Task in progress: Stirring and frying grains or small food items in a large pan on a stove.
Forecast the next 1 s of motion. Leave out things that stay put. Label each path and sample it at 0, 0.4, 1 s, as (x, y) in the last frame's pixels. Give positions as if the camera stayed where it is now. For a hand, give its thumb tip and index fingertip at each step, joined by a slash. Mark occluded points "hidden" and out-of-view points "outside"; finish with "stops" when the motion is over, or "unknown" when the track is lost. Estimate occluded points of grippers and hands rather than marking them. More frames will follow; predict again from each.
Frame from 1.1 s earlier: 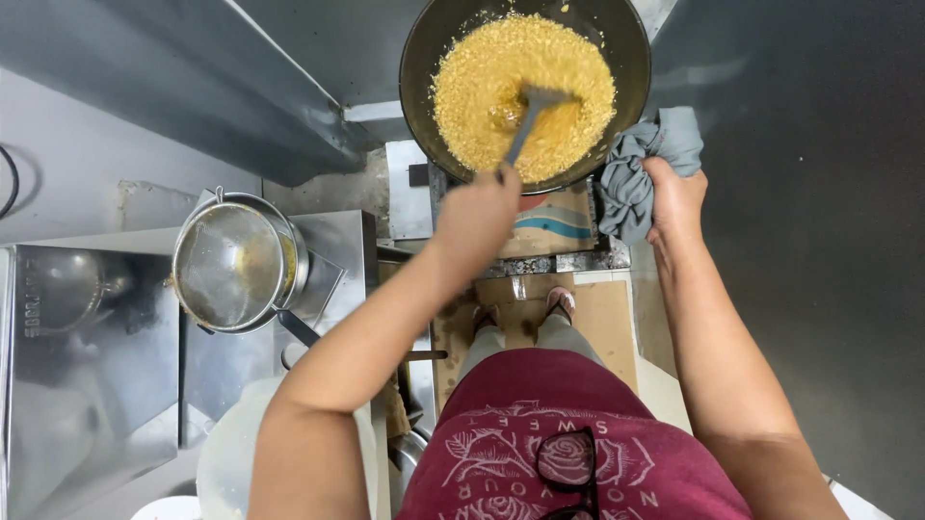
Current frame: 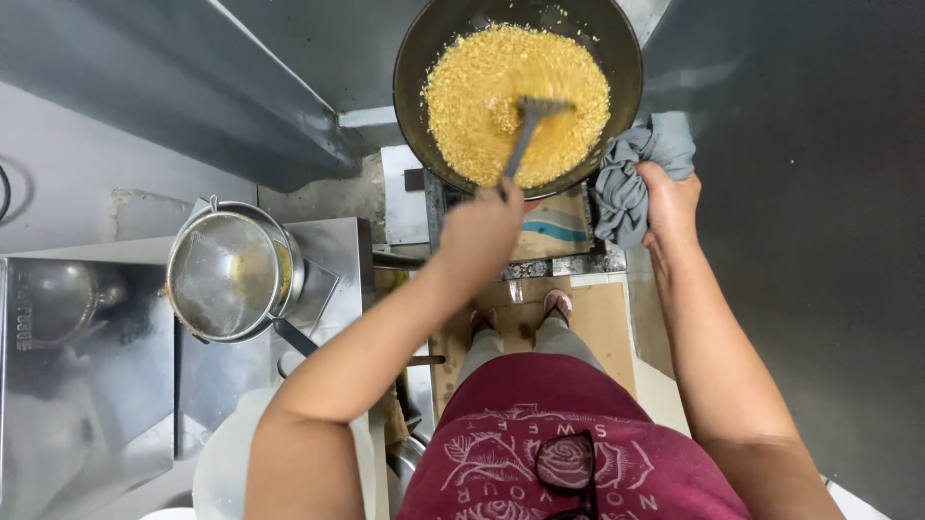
gray spatula: (525, 134) (493, 171) (517, 165)
left hand: (497, 210)/(508, 184) (477, 260)/(483, 236) (498, 248)/(504, 223)

